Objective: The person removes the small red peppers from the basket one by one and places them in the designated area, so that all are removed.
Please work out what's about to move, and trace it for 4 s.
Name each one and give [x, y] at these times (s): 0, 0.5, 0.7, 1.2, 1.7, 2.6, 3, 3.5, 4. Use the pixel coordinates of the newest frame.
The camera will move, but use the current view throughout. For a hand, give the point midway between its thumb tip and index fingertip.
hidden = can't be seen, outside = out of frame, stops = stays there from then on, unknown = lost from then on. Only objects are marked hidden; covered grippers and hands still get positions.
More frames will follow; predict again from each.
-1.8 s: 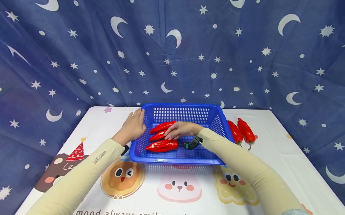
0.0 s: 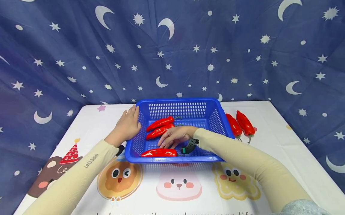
red pepper: [160, 153] [160, 154] [160, 154] [160, 154] [160, 153] [159, 138] [162, 123] [169, 109] [177, 103]
right hand: [160, 146] [160, 147] [160, 149] [160, 152] [161, 151] [161, 135] [164, 121] [171, 109] [178, 104]

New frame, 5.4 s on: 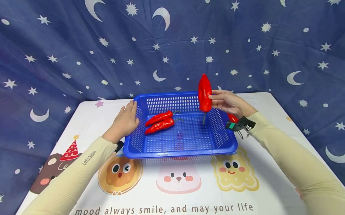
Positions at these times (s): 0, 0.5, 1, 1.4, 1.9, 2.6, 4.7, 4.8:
red pepper: [205, 93] [218, 89] [233, 86] [244, 88] [253, 94] [258, 101] [258, 115] [258, 115]
right hand: [208, 93] [220, 89] [236, 86] [248, 87] [256, 94] [260, 102] [259, 115] [259, 115]

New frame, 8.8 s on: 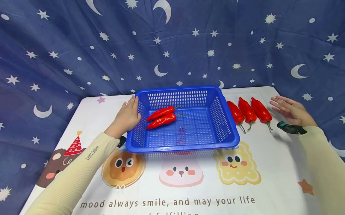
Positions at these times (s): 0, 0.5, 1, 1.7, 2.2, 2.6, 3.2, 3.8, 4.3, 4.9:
right hand: [276, 99] [277, 91] [264, 85] [238, 88] [221, 90] [203, 96] [187, 103] [174, 106] [166, 107] [162, 104]

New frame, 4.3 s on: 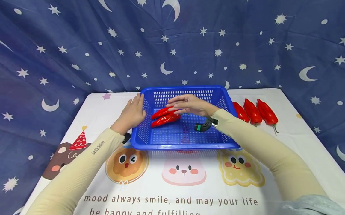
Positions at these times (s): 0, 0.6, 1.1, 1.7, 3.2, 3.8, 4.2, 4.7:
red pepper: [166, 120] [166, 120] [166, 120] [166, 120] [167, 122] [168, 124] [168, 125] [168, 130]
right hand: [171, 105] [167, 102] [169, 103] [171, 104] [176, 107] [172, 111] [171, 117] [170, 124]

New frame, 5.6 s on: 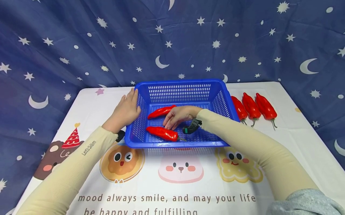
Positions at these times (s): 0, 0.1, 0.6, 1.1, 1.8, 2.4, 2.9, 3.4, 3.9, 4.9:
red pepper: [163, 133] [163, 133] [161, 135] [161, 135] [162, 138] [163, 138] [163, 137] [164, 137] [163, 128] [165, 106]
right hand: [165, 126] [166, 126] [164, 129] [163, 130] [163, 134] [164, 135] [165, 135] [166, 134] [163, 126] [166, 106]

